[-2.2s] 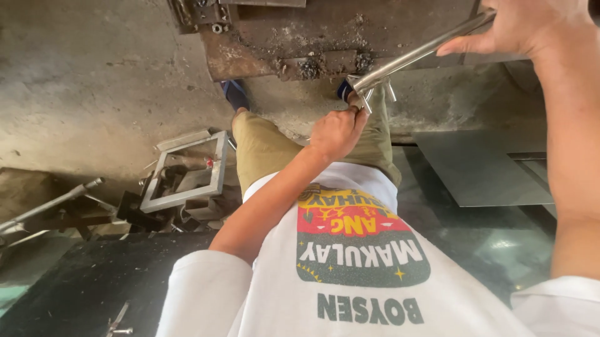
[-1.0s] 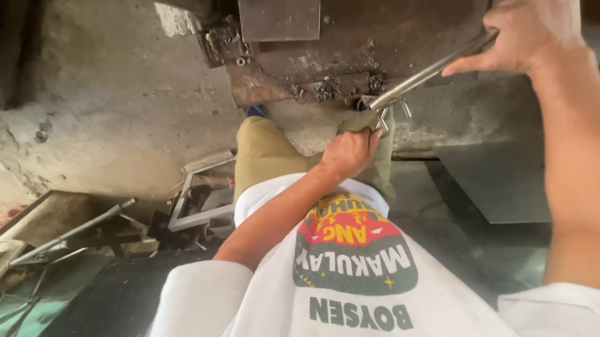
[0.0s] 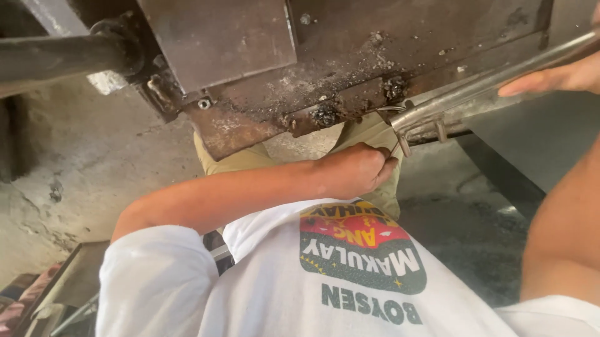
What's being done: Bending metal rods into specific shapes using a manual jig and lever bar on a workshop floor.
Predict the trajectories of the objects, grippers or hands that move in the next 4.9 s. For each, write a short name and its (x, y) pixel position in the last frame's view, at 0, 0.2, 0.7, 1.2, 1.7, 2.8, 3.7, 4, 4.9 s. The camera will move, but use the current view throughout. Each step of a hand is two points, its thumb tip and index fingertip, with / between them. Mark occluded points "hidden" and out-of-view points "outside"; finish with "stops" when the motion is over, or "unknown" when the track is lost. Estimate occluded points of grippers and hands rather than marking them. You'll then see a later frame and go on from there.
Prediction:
steel lever bar with two pins: (495, 80) (487, 83) (463, 93) (472, 77) (482, 55) (477, 60) (511, 74) (492, 89) (519, 27)
thin bent metal rod: (394, 148) (392, 147) (385, 139) (370, 146) (380, 156) (363, 143) (360, 136) (364, 149) (378, 154)
left hand: (387, 170)/(376, 168) (391, 170)/(369, 177) (384, 159)/(364, 161) (321, 160)/(347, 147) (308, 172)/(337, 166) (295, 160)/(323, 150) (294, 145)/(327, 143) (295, 151)/(328, 150) (302, 164)/(335, 155)

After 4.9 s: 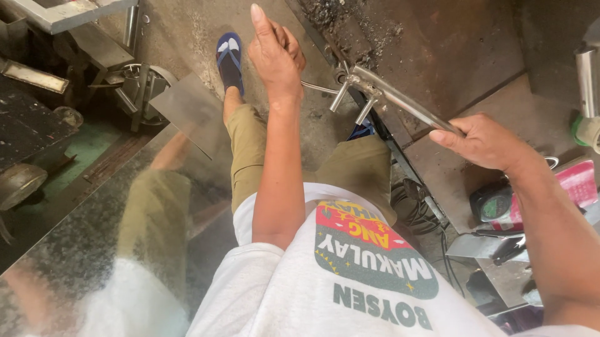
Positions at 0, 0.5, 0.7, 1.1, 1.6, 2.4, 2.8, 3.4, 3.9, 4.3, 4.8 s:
steel lever bar with two pins: (409, 105) (377, 110) (375, 113) (367, 122) (351, 145) (372, 121) (360, 134) (347, 133) (374, 126) (434, 118) (466, 130)
thin bent metal rod: (307, 85) (304, 76) (311, 76) (316, 75) (324, 85) (320, 86) (325, 82) (357, 61) (317, 93) (320, 100) (343, 139)
left hand: (249, 16)/(276, 50) (250, 12)/(279, 39) (246, 9)/(275, 43) (262, 4)/(288, 39) outside/(304, 37) (275, 6)/(296, 45) (281, 4)/(303, 45) outside/(313, 30) (282, 17)/(304, 48) (287, 32)/(303, 55) (320, 72)/(335, 104)
right hand: (434, 137)/(459, 152) (400, 150)/(409, 171) (396, 151)/(406, 174) (385, 160)/(393, 183) (348, 185)/(344, 206) (396, 162)/(398, 186) (372, 164)/(371, 193) (349, 170)/(337, 193) (388, 162)/(396, 175) (435, 152)/(449, 168) (348, 161)/(356, 152)

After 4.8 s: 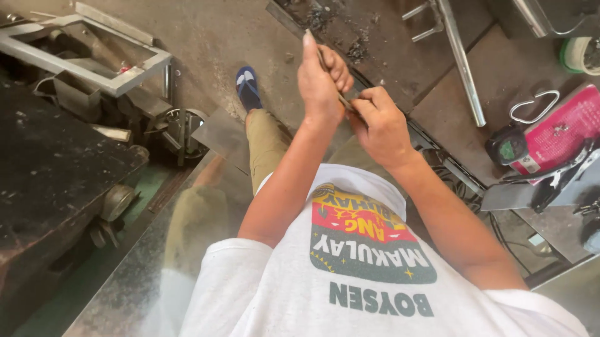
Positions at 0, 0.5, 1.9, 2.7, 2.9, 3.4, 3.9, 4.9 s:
steel lever bar with two pins: (461, 58) (461, 58) (461, 58) (405, 72) (403, 72) (385, 77) (383, 79) (392, 80)
thin bent metal rod: (341, 97) (358, 77) (362, 80) (366, 79) (366, 79) (363, 89) (361, 81) (359, 83)
left hand: (304, 39)/(324, 65) (364, 92)/(360, 91) (366, 88)/(369, 96) (372, 85)/(369, 100) (372, 84)/(369, 101) (328, 67)/(347, 80) (368, 85)/(359, 79) (364, 118)/(360, 119)
right hand: (350, 115)/(353, 103) (356, 106)/(347, 109) (390, 104)/(390, 103) (446, 92)/(456, 90) (451, 88)/(457, 84) (409, 98)/(431, 98) (405, 99)/(432, 101) (408, 103)/(435, 110)

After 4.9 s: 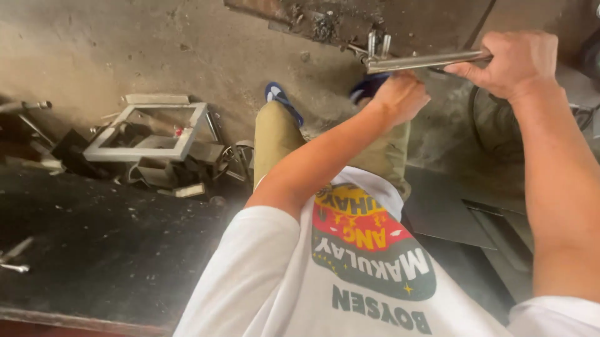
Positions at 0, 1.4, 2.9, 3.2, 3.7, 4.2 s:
steel lever bar with two pins: (427, 61) hidden (433, 28) (425, 31) (417, 35) (399, 41)
thin bent metal rod: (392, 73) outside outside outside (392, 13) (391, 4)
left hand: (411, 105)/(407, 107) (436, 37)/(427, 42) (389, 45)/(379, 41) (380, 56)/(372, 56) (365, 64)/(357, 66) (363, 61)/(355, 60)

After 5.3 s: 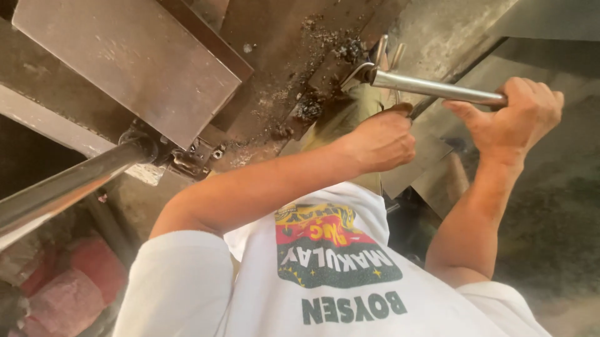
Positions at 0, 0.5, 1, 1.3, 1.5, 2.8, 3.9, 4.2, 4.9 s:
steel lever bar with two pins: (437, 89) (431, 109) (404, 184) (418, 167) (408, 182) (417, 193) (418, 165) (430, 160) (404, 160)
thin bent metal rod: (396, 94) (390, 112) (350, 299) (350, 299) (346, 287) (363, 258) (355, 255) (333, 241) (380, 239)
left hand: (405, 151)/(392, 156) (394, 172)/(383, 172) (390, 292)/(371, 289) (391, 267)/(377, 273) (359, 246)/(366, 248) (372, 207)/(364, 196) (378, 192)/(368, 202) (374, 195)/(365, 202) (377, 189)/(371, 193)
right hand: (452, 111)/(505, 117) (440, 131)/(493, 142) (429, 217)/(459, 216) (443, 203)/(470, 201) (436, 228)/(459, 221) (450, 224)/(479, 239) (446, 225)/(477, 230) (443, 216)/(456, 220) (437, 204)/(457, 206)

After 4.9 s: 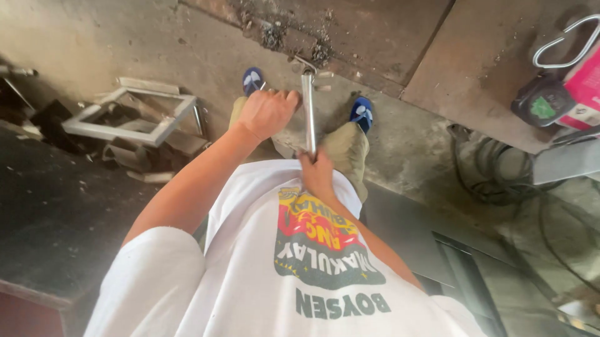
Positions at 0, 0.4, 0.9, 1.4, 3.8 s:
steel lever bar with two pins: (310, 115) (404, 96) (397, 96) (377, 85) hidden
thin bent metal rod: (298, 103) (304, 96) (316, 99) (315, 101) (271, 45)
left hand: (293, 105)/(287, 104) (310, 107)/(297, 109) (313, 110)/(303, 107) (315, 111)/(301, 107) (266, 76)/(266, 73)
right hand: (299, 154)/(304, 165) (400, 134)/(408, 138) (399, 128)/(413, 134) (404, 106)/(422, 110) unknown

